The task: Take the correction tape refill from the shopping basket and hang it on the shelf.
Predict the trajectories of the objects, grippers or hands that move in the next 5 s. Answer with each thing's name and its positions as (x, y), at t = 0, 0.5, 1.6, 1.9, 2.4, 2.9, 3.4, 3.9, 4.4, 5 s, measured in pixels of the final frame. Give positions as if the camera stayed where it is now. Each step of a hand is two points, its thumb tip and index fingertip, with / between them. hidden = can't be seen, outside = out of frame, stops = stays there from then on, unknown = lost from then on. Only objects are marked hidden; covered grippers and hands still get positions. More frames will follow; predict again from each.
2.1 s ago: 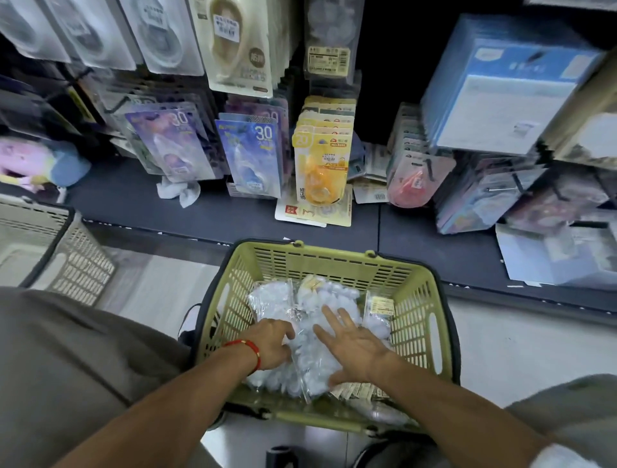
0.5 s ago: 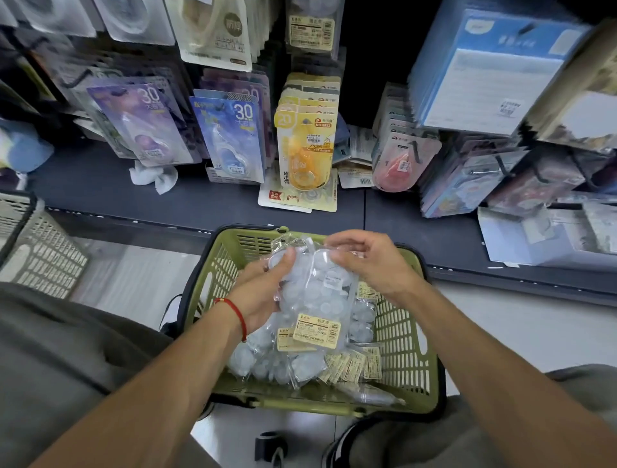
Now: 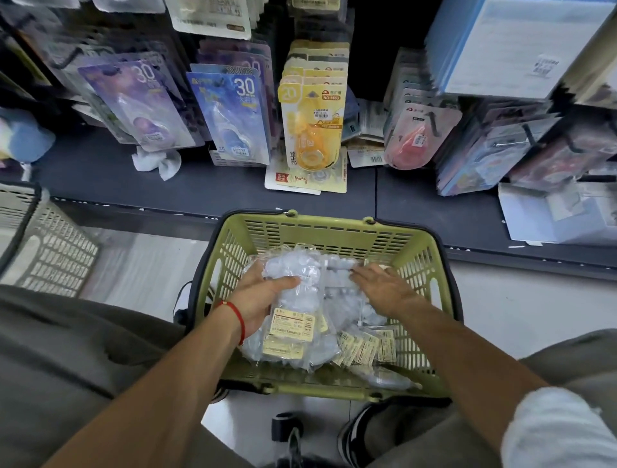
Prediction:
clear correction tape refill pack: hidden hidden (328, 16) (302, 1) outside outside outside outside outside outside
clear correction tape refill pack: (295, 297) (289, 286) (257, 125) (238, 29) (185, 2) outside outside outside (181, 10) (246, 25)
left hand: (301, 282)/(282, 262) (288, 271)/(275, 250) outside outside outside outside outside outside outside outside
right hand: (380, 292)/(353, 269) (389, 274)/(377, 265) (360, 47)/(358, 7) outside outside outside outside outside outside outside

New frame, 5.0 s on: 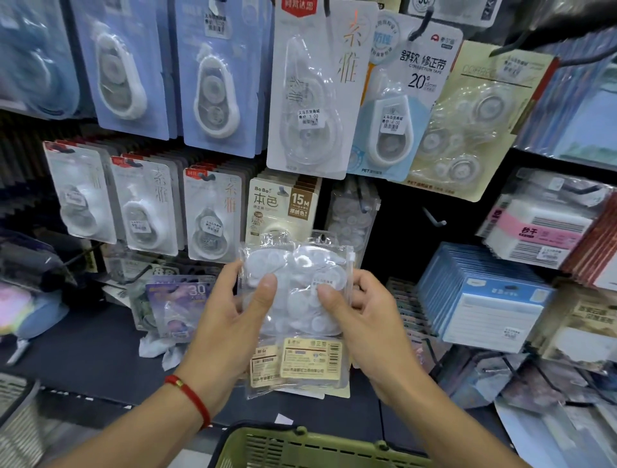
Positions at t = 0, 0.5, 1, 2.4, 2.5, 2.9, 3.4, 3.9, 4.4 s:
clear correction tape refill pack: (314, 309) (363, 269) (350, 235) hidden hidden hidden hidden hidden hidden
clear correction tape refill pack: (262, 309) (266, 303) (272, 311) (351, 234) (351, 234) hidden hidden hidden hidden
clear correction tape refill pack: hidden hidden hidden (284, 305) (300, 303) (355, 282) (358, 274) (345, 238) (357, 267)
left hand: (276, 273)/(269, 255) (261, 263)/(256, 247) (272, 271)/(261, 248) (287, 313)/(274, 246) (294, 316)/(283, 248) (319, 329)/(316, 267) (331, 326)/(325, 272) (276, 313)/(292, 256) (283, 444)/(303, 427)
right hand: (318, 285)/(324, 279) (370, 241)/(373, 242) (360, 265)/(383, 251) (365, 267)/(369, 256) (331, 287)/(328, 277) (362, 266)/(354, 258) (369, 252)/(359, 257) (342, 282)/(337, 241) (356, 432)/(349, 427)

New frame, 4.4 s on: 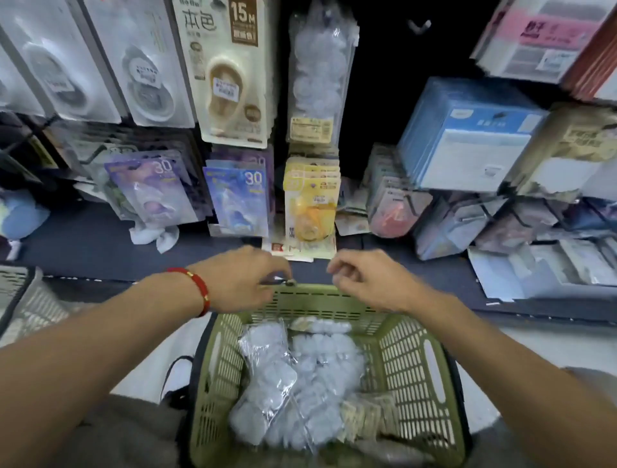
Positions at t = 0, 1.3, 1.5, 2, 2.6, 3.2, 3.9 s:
clear correction tape refill pack: hidden hidden hidden hidden (341, 344) (321, 328) (277, 290)
clear correction tape refill pack: hidden (308, 343) (277, 357) (267, 354) (285, 344) hidden hidden
left hand: (268, 286)/(287, 274) (312, 346)/(303, 336) (288, 363)/(271, 348) (272, 353)/(255, 343) (291, 342)/(278, 325) (314, 329)/(311, 317) (276, 276)/(247, 264)
right hand: (335, 274)/(330, 272) (315, 341)/(316, 334) (335, 368)/(330, 347) (323, 389)/(325, 362) (356, 304)/(353, 305) (350, 300)/(341, 311) (322, 321)/(317, 297)

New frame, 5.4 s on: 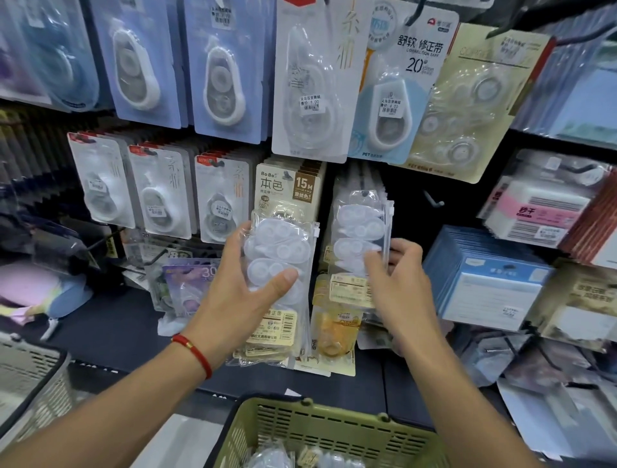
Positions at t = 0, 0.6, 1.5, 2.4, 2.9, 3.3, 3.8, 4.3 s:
clear correction tape refill pack: (277, 280) (349, 255) (356, 229) hidden hidden hidden hidden hidden
clear correction tape refill pack: hidden (282, 297) (288, 294) (354, 255) (362, 199) hidden hidden hidden
clear correction tape refill pack: hidden hidden hidden (272, 292) (335, 266) (350, 251) (346, 229) (334, 219)
left hand: (298, 270)/(256, 219) (275, 266)/(267, 229) (295, 274)/(265, 225) (263, 267)/(262, 235) (307, 293)/(299, 242) (320, 288)/(314, 239) (309, 314)/(324, 276) outside
right hand: (369, 251)/(381, 243) (355, 259)/(360, 253) (307, 282)/(306, 278) (372, 226)/(367, 239) (353, 235)/(346, 245) (375, 213)/(374, 244) (354, 284)/(337, 243) outside

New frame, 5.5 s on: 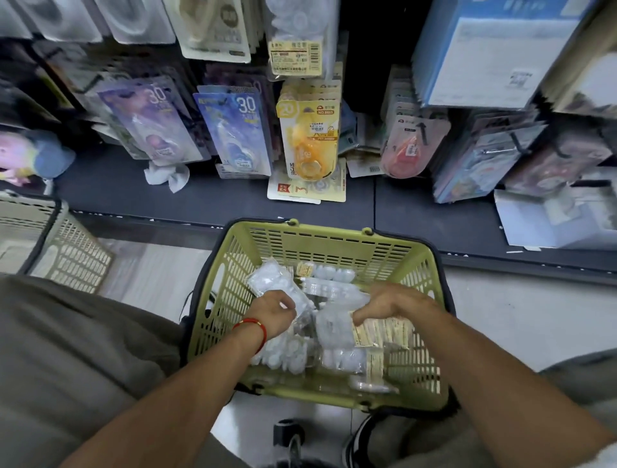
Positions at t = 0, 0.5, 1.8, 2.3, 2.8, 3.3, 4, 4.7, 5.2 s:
clear correction tape refill pack: (352, 326) (323, 144) outside outside hidden hidden hidden hidden hidden
clear correction tape refill pack: hidden hidden (270, 31) (306, 50) outside outside hidden hidden hidden
clear correction tape refill pack: hidden hidden hidden hidden (284, 38) (272, 31) outside outside hidden
clear correction tape refill pack: hidden hidden hidden hidden hidden hidden (270, 38) outside outside
left hand: (290, 311)/(295, 310) (325, 144)/(348, 155) (266, 8)/(271, 8) (310, 36)/(292, 35) (275, 16)/(281, 4) (260, 11)/outside (257, 8)/outside (274, 55)/(258, 12) (268, 64)/(259, 12)
right hand: (349, 323)/(363, 302) (363, 182)/(349, 175) outside (327, 25)/(346, 44) outside outside outside outside/(408, 16) outside

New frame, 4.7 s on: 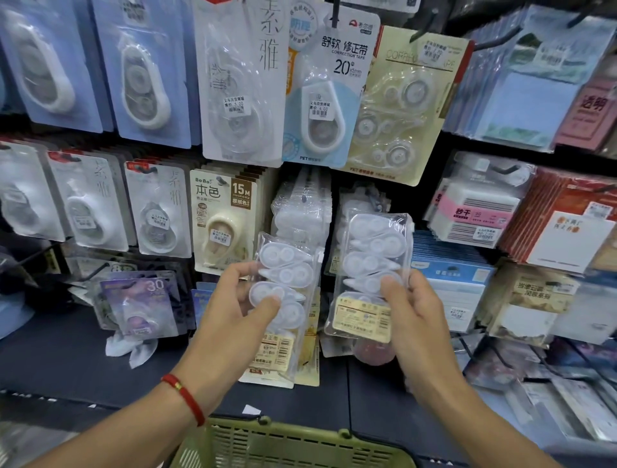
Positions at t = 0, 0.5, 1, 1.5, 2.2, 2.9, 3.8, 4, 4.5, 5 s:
clear correction tape refill pack: (371, 275) (378, 254) (376, 273) (362, 242) hidden hidden hidden hidden hidden hidden
clear correction tape refill pack: (281, 301) (282, 300) (280, 299) (292, 303) (373, 273) (348, 287) stops
left hand: (276, 297)/(269, 272) (271, 302)/(270, 271) (270, 301)/(269, 268) (279, 307)/(285, 270) (332, 333)/(341, 282) outside outside outside outside/(262, 456) outside/(319, 455)
right hand: (386, 273)/(377, 288) (392, 255)/(378, 262) (391, 268)/(381, 286) (371, 281)/(375, 262) (399, 253)/(382, 268) outside outside outside outside outside/(315, 450)

